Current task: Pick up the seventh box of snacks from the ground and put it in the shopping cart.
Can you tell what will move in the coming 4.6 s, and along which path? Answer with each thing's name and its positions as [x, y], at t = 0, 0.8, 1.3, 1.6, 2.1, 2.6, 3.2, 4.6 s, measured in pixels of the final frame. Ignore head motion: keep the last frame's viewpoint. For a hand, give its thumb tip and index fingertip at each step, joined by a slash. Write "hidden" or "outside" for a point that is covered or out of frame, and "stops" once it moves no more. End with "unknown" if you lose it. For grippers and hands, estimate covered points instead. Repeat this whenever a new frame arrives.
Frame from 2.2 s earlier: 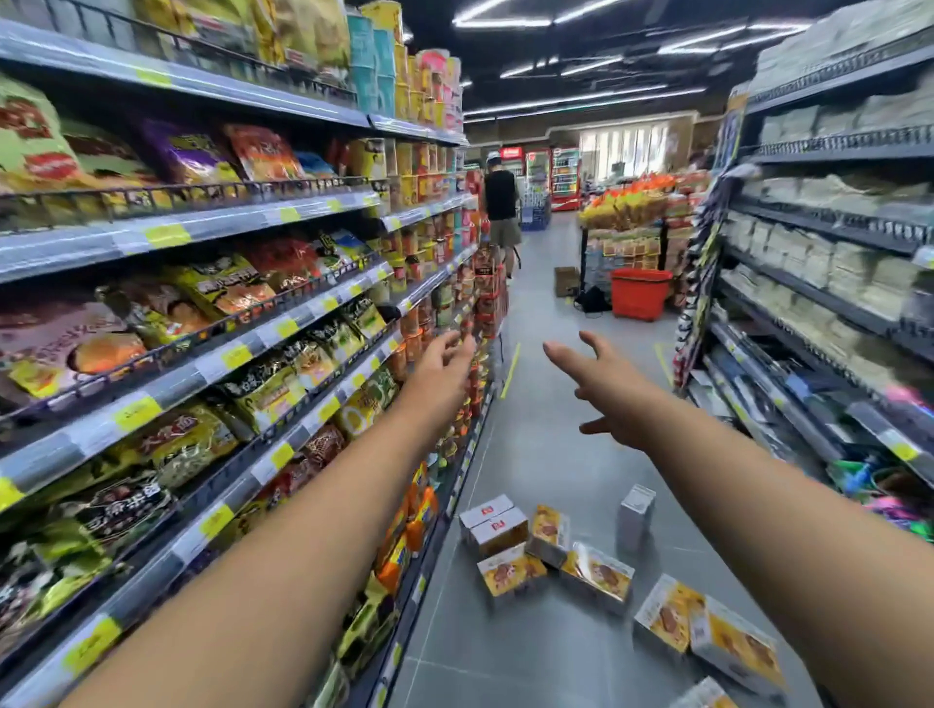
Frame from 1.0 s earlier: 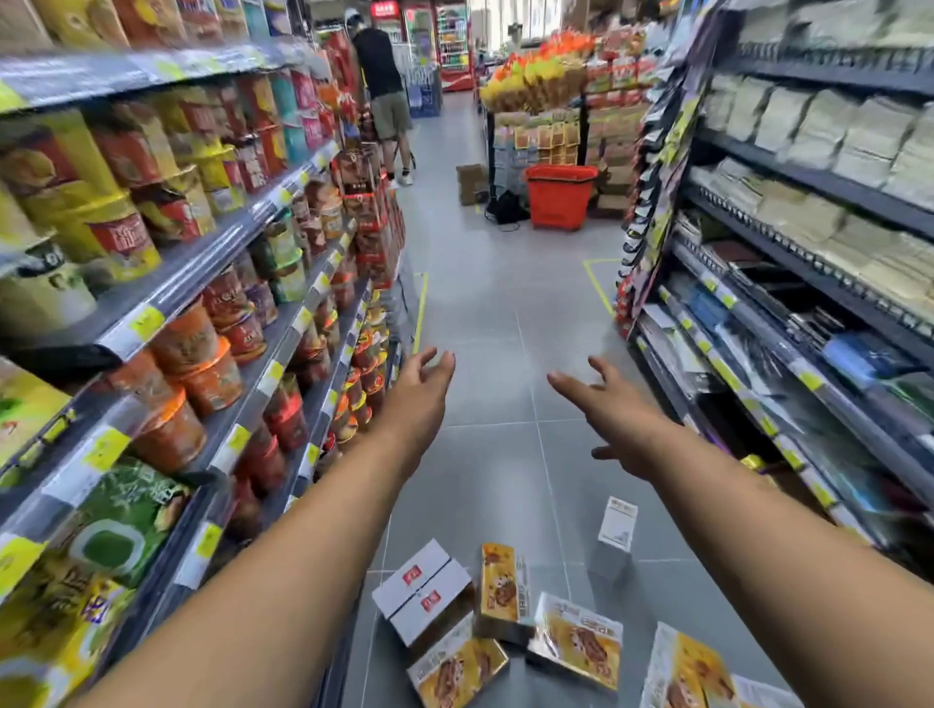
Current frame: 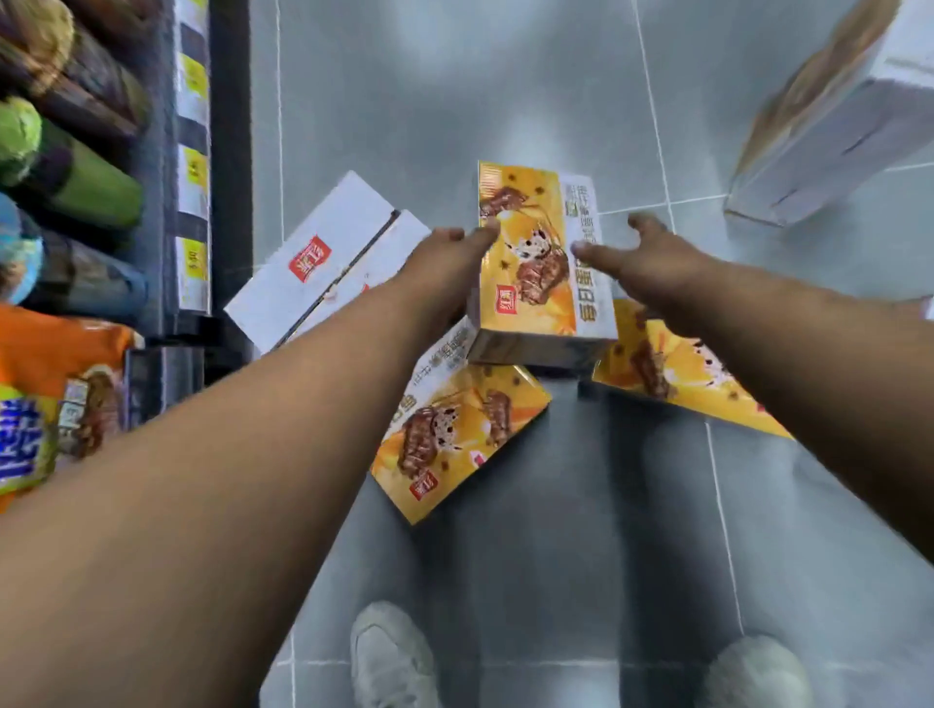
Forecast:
yellow and white snack box: [540, 263] outside hidden hidden hidden hidden hidden hidden
left hand: [511, 230]/[499, 262] outside unknown
right hand: [567, 245]/[628, 219] outside unknown

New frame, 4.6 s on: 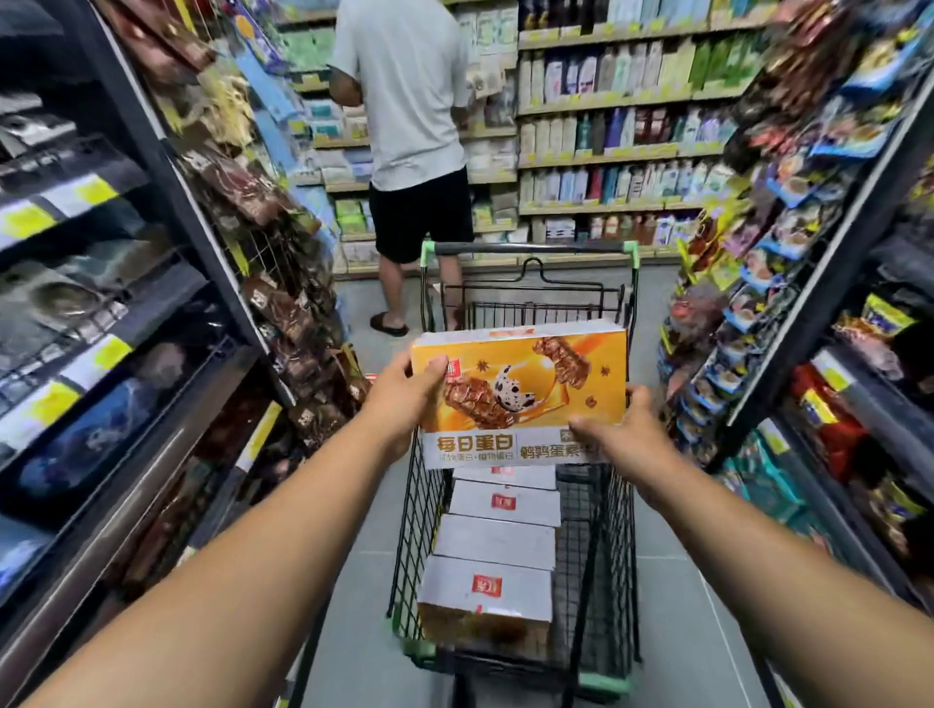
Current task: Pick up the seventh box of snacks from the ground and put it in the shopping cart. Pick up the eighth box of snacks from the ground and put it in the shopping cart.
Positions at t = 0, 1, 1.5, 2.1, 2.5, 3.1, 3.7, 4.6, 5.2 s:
yellow and white snack box: [521, 394] [499, 425] [496, 429] [514, 444] [514, 444] hidden hidden hidden hidden
left hand: [441, 361]/[444, 355] [454, 409]/[446, 392] [453, 415]/[441, 407] [497, 347]/[481, 324] [692, 262]/[680, 223] unknown
right hand: [568, 422]/[605, 392] [516, 428]/[538, 420] [518, 432]/[543, 420] [545, 372]/[583, 351] [737, 294]/[835, 266] unknown

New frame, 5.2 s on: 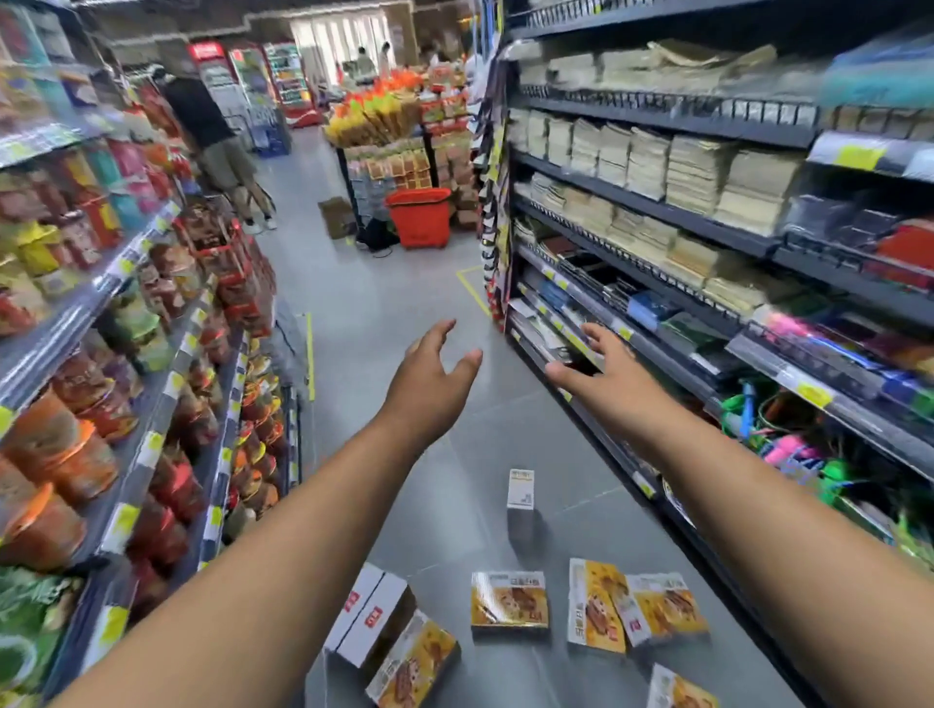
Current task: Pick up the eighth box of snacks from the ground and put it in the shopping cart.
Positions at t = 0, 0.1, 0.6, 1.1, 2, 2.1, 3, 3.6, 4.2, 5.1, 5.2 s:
yellow and white snack box: [521, 504] [521, 504] [521, 504] [521, 504] [524, 502] [524, 499] [552, 390] [641, 215] hidden hidden hidden
left hand: [477, 344]/[456, 314] [486, 338]/[470, 312] [521, 351]/[507, 336] [534, 417]/[528, 399] [531, 493]/[513, 468] [528, 492]/[512, 467] [531, 372]/[515, 347] [601, 171]/[584, 130] unknown
right hand: [545, 359]/[579, 321] [542, 353]/[579, 322] [544, 358]/[573, 345] [541, 419]/[566, 408] [546, 493]/[558, 484] [545, 493]/[558, 486] [570, 382]/[596, 388] [699, 204]/[780, 213] unknown

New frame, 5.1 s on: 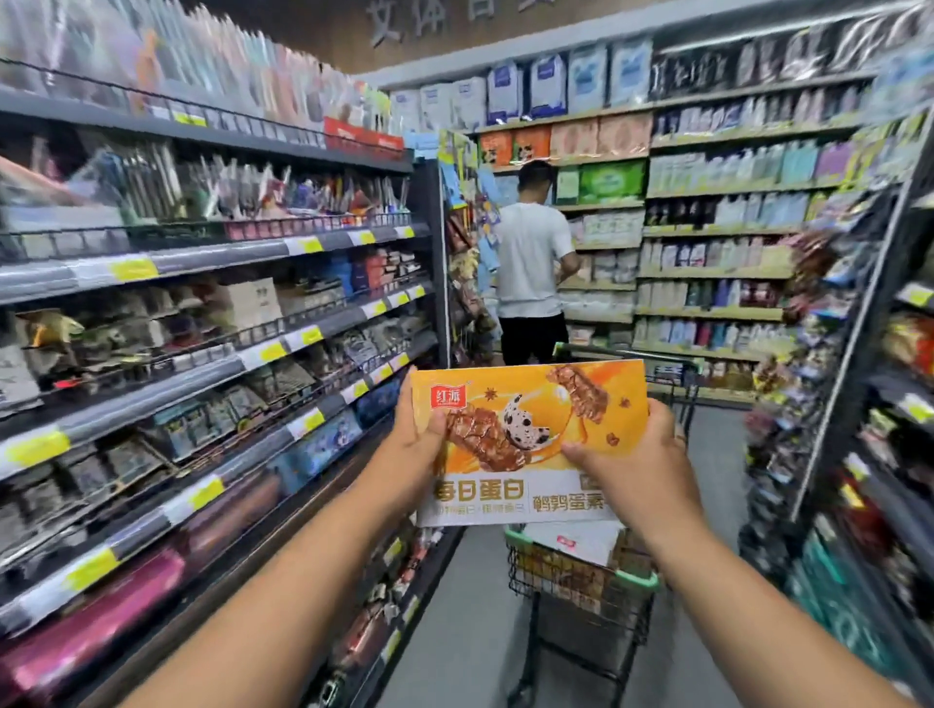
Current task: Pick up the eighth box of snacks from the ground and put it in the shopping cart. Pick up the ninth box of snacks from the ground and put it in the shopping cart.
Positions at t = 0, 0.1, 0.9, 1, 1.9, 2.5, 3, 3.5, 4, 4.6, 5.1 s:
yellow and white snack box: [528, 442] [548, 428] [589, 417] [590, 424] [589, 457] [585, 459] [583, 437] [583, 437] hidden hidden hidden
left hand: [443, 404]/[407, 364] [471, 390]/[442, 356] [549, 399]/[544, 383] [553, 408]/[547, 393] [564, 447]/[555, 433] [562, 456]/[552, 449] [567, 436]/[557, 430] [648, 324]/[642, 315] outside unknown
right hand: [562, 439]/[636, 398] [573, 422]/[645, 390] [612, 417]/[640, 405] [611, 427]/[636, 417] [601, 469]/[626, 461] [596, 477]/[623, 469] [606, 456]/[631, 449] [680, 348]/[721, 335] outside unknown

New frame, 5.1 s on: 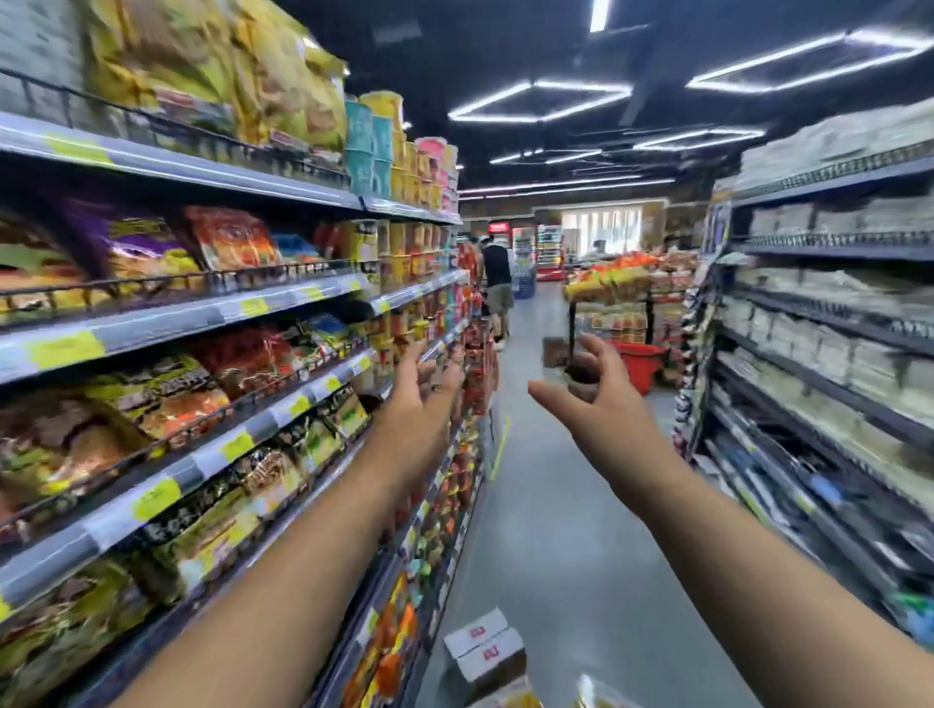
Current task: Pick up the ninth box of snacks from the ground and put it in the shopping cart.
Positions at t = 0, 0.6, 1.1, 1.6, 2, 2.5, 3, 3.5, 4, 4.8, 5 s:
yellow and white snack box: [492, 661] [492, 661] [492, 661] [492, 661] [492, 661] [493, 659] [503, 638] [497, 592] [493, 571] [495, 398] [482, 365]
left hand: [454, 359]/[425, 333] [504, 403]/[488, 389] [499, 412]/[486, 405] [492, 461]/[479, 452] [489, 570]/[477, 558] [480, 655]/[469, 666] [491, 642]/[485, 642] [474, 584]/[467, 595] [472, 572]/[464, 550] [466, 411]/[446, 387] [441, 380]/[423, 348]
right hand: [532, 375]/[580, 327] [572, 415]/[605, 395] [541, 422]/[560, 407] [515, 466]/[532, 454] [507, 568]/[522, 552] [501, 645]/[516, 643] [509, 614]/[521, 621] [509, 592]/[511, 573] [507, 558]/[518, 550] [506, 403]/[515, 390] [496, 382]/[500, 356]

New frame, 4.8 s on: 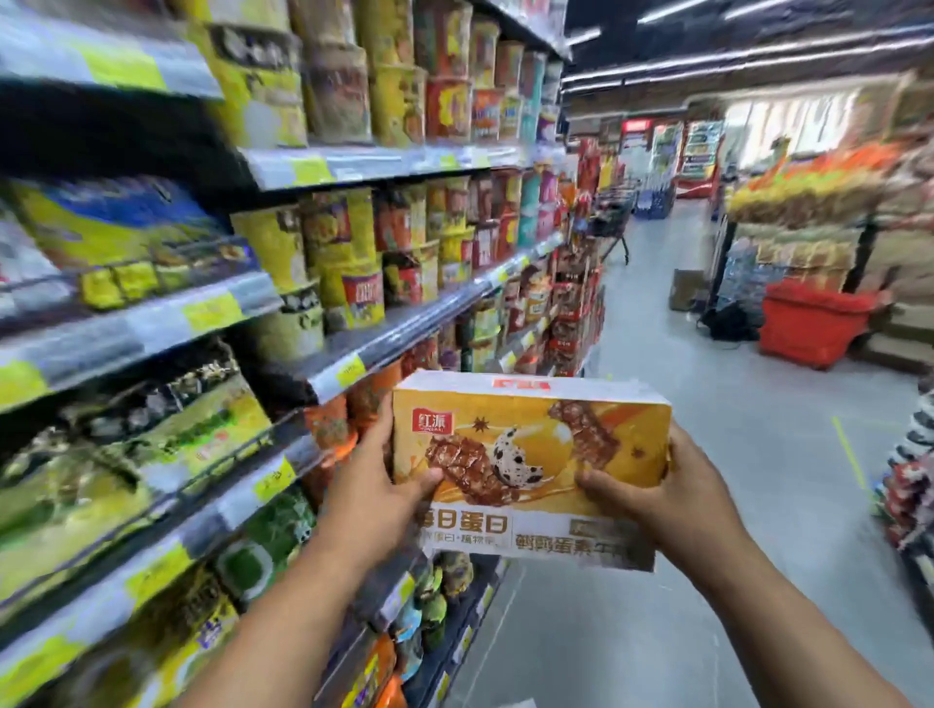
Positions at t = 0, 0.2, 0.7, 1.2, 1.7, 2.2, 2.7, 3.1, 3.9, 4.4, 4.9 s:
yellow and white snack box: [528, 467] [429, 399] hidden hidden hidden hidden hidden hidden hidden hidden hidden
left hand: [442, 476]/[405, 390] [257, 433]/[192, 282] unknown
right hand: [567, 479]/[606, 426] [514, 460]/[553, 341] unknown

